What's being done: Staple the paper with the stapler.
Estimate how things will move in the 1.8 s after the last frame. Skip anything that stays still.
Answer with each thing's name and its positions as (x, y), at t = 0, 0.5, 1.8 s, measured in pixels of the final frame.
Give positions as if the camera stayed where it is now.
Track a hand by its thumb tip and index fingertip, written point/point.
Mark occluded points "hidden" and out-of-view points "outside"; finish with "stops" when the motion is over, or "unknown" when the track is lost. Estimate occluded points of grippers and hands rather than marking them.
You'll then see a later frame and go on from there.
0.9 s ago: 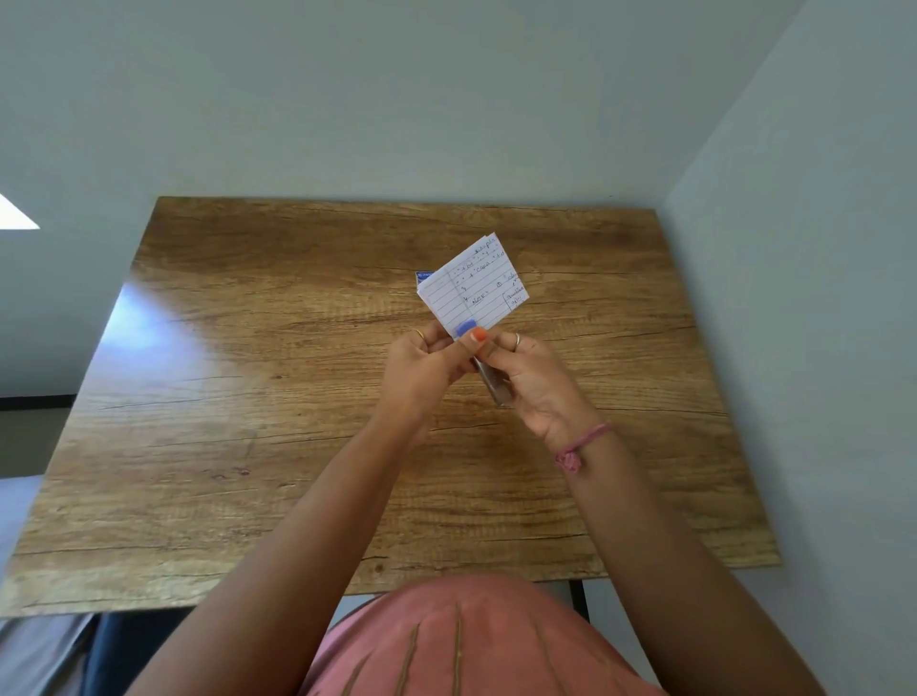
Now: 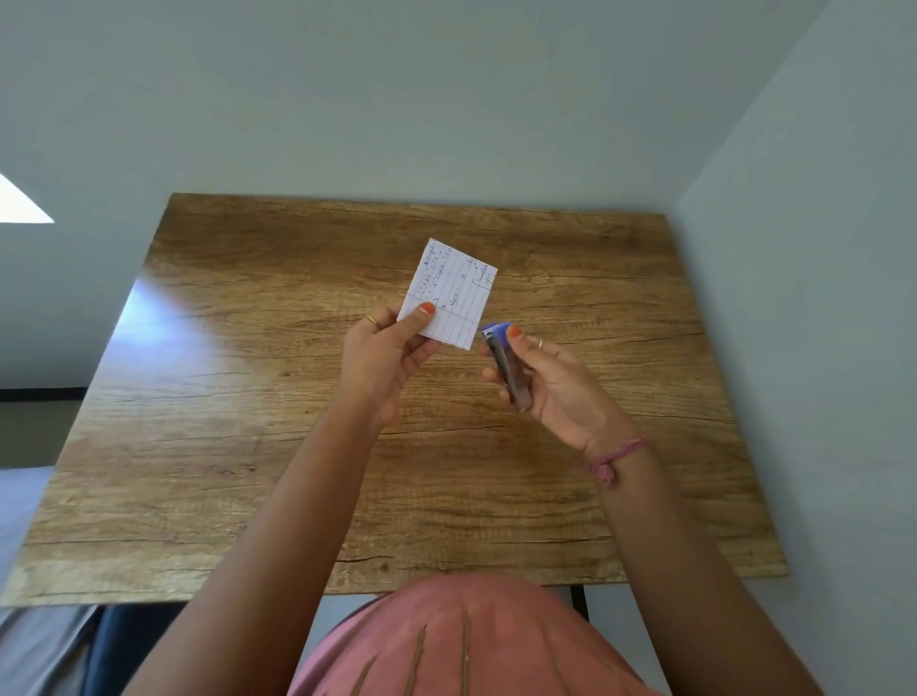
white lined paper with handwriting: (449, 293) (447, 308) (354, 290)
small blue and silver stapler: (509, 366) (516, 353) (438, 332)
left hand: (430, 306)/(430, 303) (430, 329)/(429, 324) (331, 305)/(319, 304)
right hand: (507, 334)/(483, 340) (469, 340)/(487, 334) (431, 311)/(422, 309)

